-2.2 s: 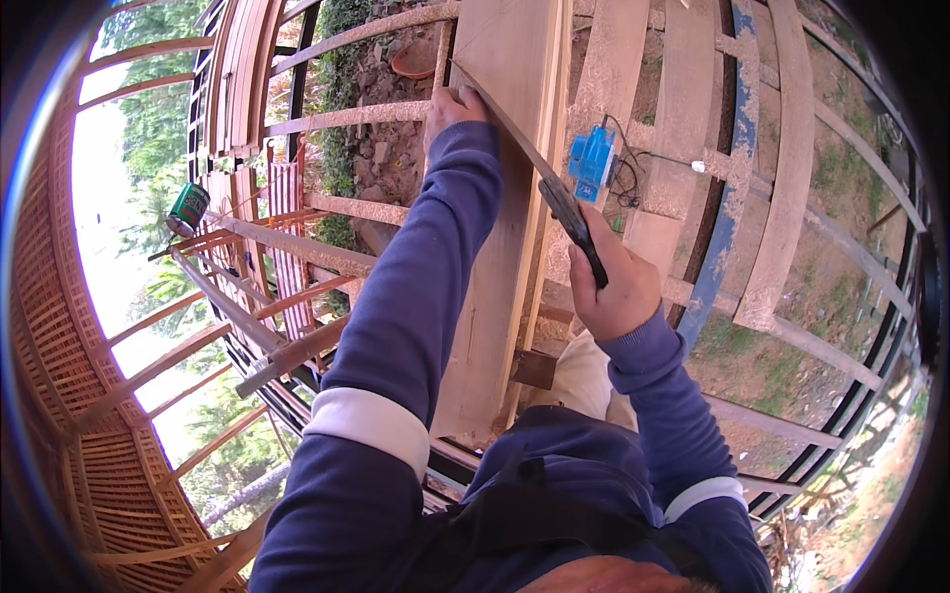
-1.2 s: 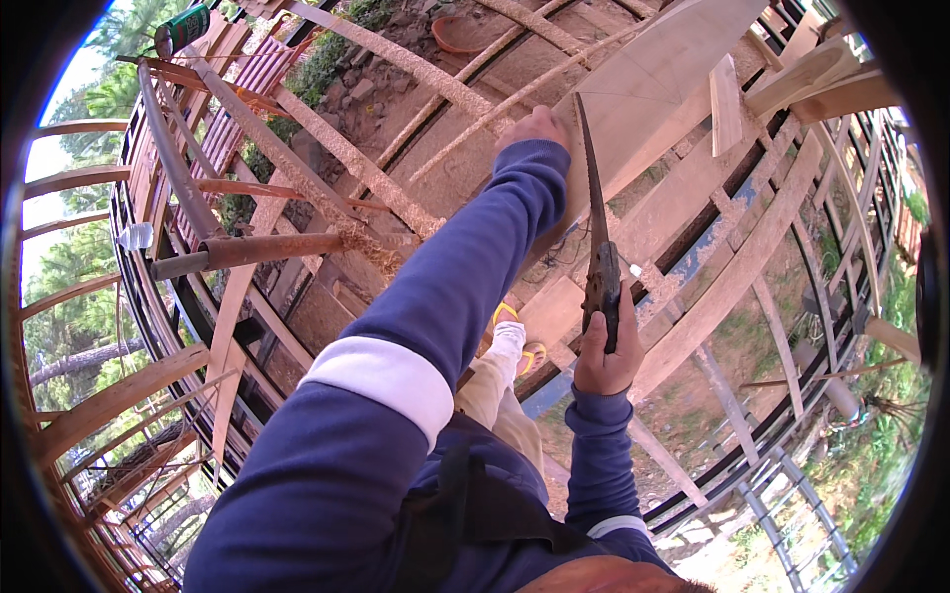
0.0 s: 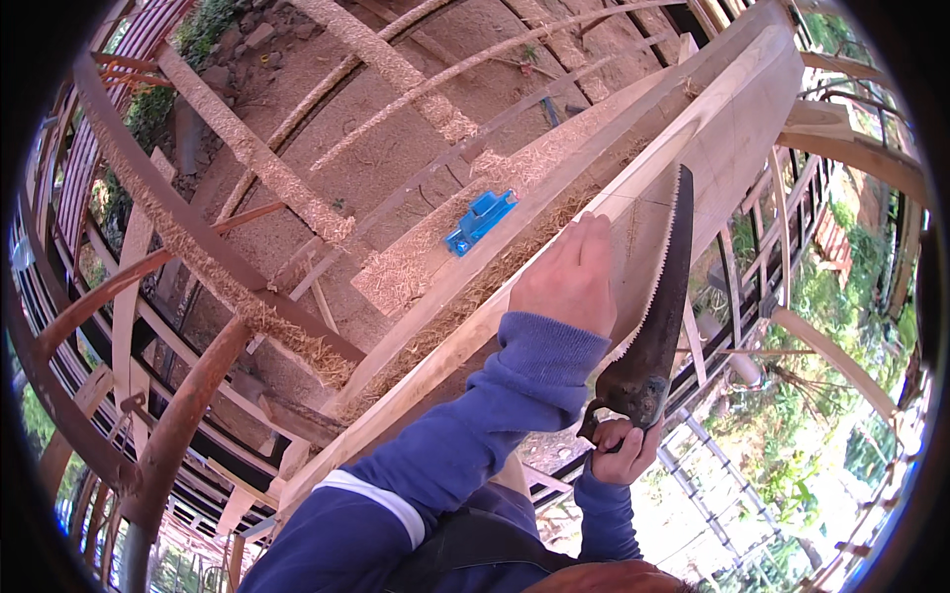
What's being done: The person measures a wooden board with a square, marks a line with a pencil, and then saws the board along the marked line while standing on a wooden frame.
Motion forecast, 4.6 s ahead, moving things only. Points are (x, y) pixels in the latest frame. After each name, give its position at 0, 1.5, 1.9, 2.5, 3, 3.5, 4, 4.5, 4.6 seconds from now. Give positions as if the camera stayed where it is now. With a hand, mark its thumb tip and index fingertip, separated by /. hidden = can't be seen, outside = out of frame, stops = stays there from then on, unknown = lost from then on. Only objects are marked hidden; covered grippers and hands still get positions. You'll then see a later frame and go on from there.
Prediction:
hand saw with black handle: (655, 334) (612, 361) (615, 358) (619, 387) (652, 351) (618, 394) (635, 417) (637, 380) (656, 347)
long wide wooden board: (638, 252) (624, 265) (603, 273) (597, 266) (601, 258) (580, 292) (587, 282) (587, 287) (594, 289)
left hand: (592, 257)/(603, 217) (598, 232)/(583, 213) (592, 230)/(576, 209) (589, 222)/(573, 203) (565, 277)/(550, 226) (547, 371)/(544, 291) (549, 367)/(545, 286) (553, 364)/(547, 285) (555, 365)/(553, 286)
right hand: (642, 429)/(657, 394) (601, 455)/(625, 418) (602, 447)/(629, 410) (602, 466)/(628, 429) (623, 425)/(650, 387) (601, 449)/(626, 412) (610, 466)/(639, 434) (611, 434)/(642, 396) (619, 412)/(649, 371)

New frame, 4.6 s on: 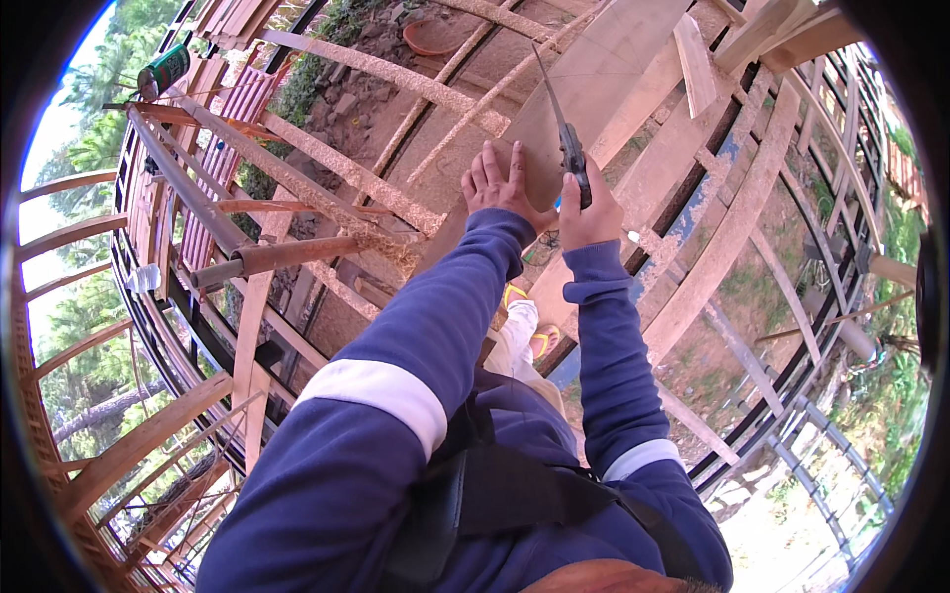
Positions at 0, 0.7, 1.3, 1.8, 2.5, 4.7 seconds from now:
hand saw with black handle: (564, 129) (604, 201) (589, 207) (582, 209) (584, 210) hidden
left hand: (551, 208)/(511, 138) (547, 207)/(510, 140) (551, 174)/(533, 130) (557, 158)/(530, 113) unknown
right hand: (570, 188)/(587, 160) (606, 276)/(621, 248) (597, 272)/(609, 246) (588, 271)/(600, 247) (593, 273)/(604, 250) (645, 116)/(640, 111)

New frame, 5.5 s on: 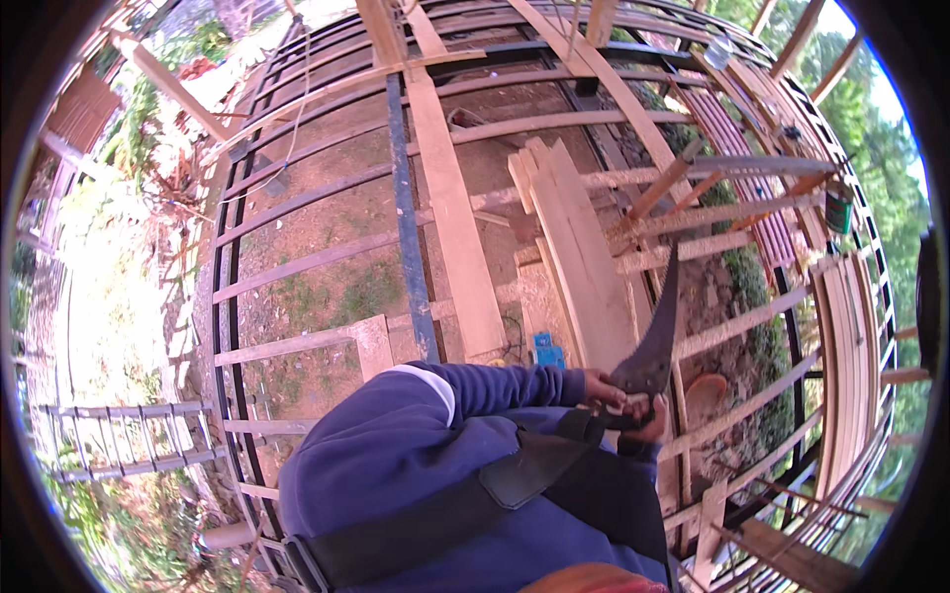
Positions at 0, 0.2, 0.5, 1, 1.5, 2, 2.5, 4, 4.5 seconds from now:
hand saw with black handle: (653, 353) (608, 326) (534, 316) (476, 344) (531, 322) (579, 308) (571, 316) (630, 426) (626, 469)
long wide wooden board: (612, 348) (612, 348) (620, 399) (606, 403) (614, 385) (625, 364) (623, 350) (662, 443) (662, 443)
left hand: (622, 400)/(627, 399) (594, 381)/(600, 378) (531, 356)/(535, 356) (486, 371)/(488, 380) (533, 347)/(539, 347) (584, 338)/(592, 339) (581, 339)/(594, 336) (601, 446)/(594, 445) (632, 415)/(636, 407)
right hand: (661, 400)/(657, 407) (627, 377)/(626, 374) (648, 414)/(655, 412) (637, 403)/(629, 408) (625, 426)/(633, 417) (632, 433)/(650, 425) (632, 434)/(658, 423) (590, 474)/(596, 468) (581, 475)/(582, 481)

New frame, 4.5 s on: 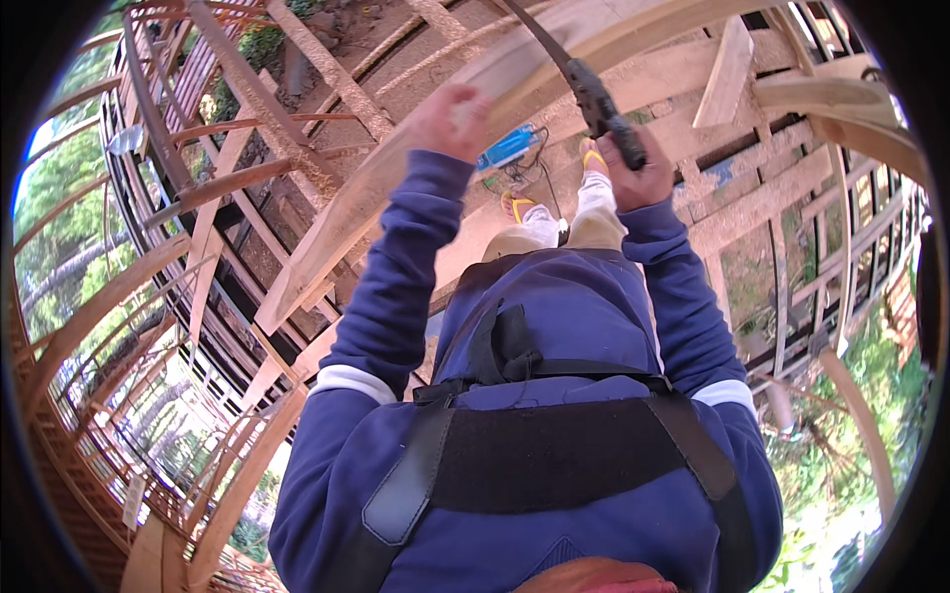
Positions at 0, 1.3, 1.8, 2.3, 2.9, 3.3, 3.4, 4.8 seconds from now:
hand saw with black handle: (573, 71) (523, 160) (521, 165) (523, 161) (525, 161) (523, 153) (525, 156) (527, 161)
long wide wooden board: (502, 82) (451, 145) (449, 144) (444, 146) (447, 140) stops
left hand: (483, 100)/(470, 93) (427, 84)/(417, 89) (433, 77)/(419, 88) stops
right hand: (607, 147)/(616, 138) (580, 210)/(573, 213) (582, 219)/(577, 223) (587, 211)/(585, 218) (581, 209)/(582, 217) (578, 202)/(582, 212) (582, 203)/(585, 213) (572, 215)/(574, 222)

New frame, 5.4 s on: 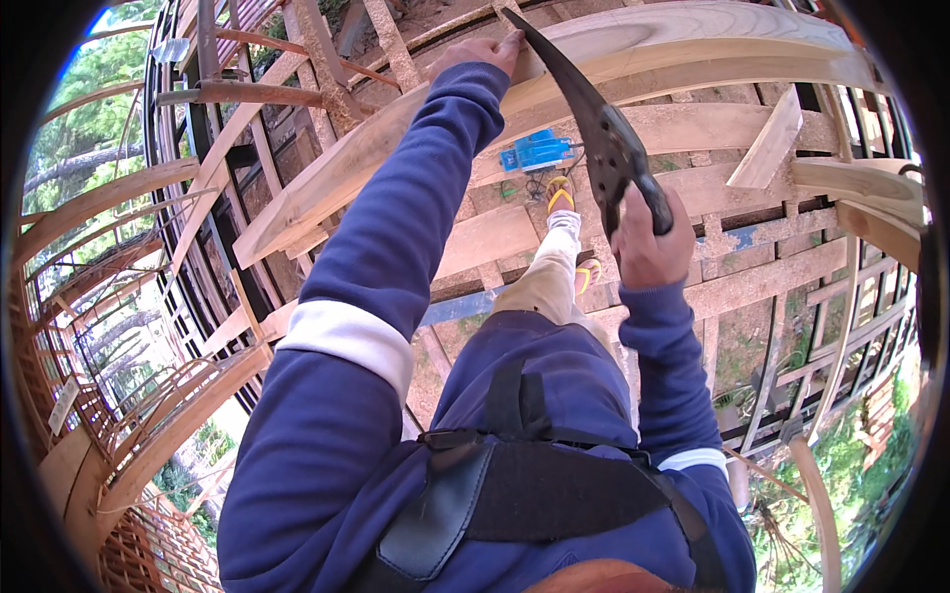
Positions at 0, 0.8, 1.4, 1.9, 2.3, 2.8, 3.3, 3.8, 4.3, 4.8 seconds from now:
hand saw with black handle: (595, 119) (590, 125) (596, 135) (598, 132) (596, 142) (596, 144) (591, 138) (586, 127) (588, 134) (586, 136)
long wide wooden board: (534, 67) (523, 72) (526, 76) (526, 75) (523, 76) stops
left hand: (517, 30)/(492, 48) (515, 31)/(490, 50) (515, 30)/(490, 49) (515, 31)/(489, 48) (517, 31)/(489, 48) (516, 31)/(489, 46) (517, 31)/(490, 48) (519, 32)/(491, 49) (512, 30)/(489, 48) (489, 29)/(476, 41)
right hand: (626, 181)/(627, 193) (623, 195)/(621, 206) (622, 197)/(623, 208) (620, 197)/(621, 204) (620, 206)/(622, 221) (621, 208)/(620, 216) (615, 203)/(616, 213) (611, 194)/(613, 204) (615, 198)/(616, 208) (613, 207)/(615, 214)

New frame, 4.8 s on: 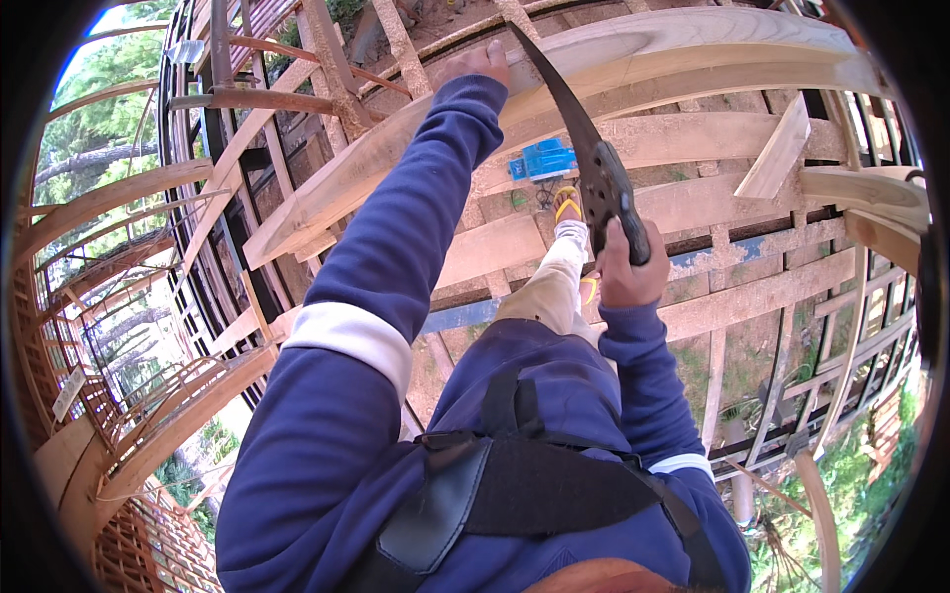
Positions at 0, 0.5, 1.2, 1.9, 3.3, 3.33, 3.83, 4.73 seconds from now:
hand saw with black handle: (588, 145) (746, 206) (589, 114) (588, 128) (600, 155) (590, 141) (591, 138) (609, 160)
long wide wooden board: (522, 86) (554, 71) (519, 90) (509, 91) (514, 89) (514, 89) (518, 88) (509, 88)
left hand: (496, 39)/(484, 51) (553, 78)/(518, 40) (478, 126)/(438, 85) (478, 120)/(437, 86) (477, 120)/(436, 88) (478, 120)/(437, 88) (477, 121)/(438, 90) (472, 124)/(431, 94)
right hand: (613, 215)/(615, 223) (738, 290)/(730, 277) (631, 167)/(629, 145) (633, 190)/(634, 155) (632, 218)/(634, 183) (628, 206)/(631, 172) (631, 196)/(636, 161) (656, 218)/(653, 182)

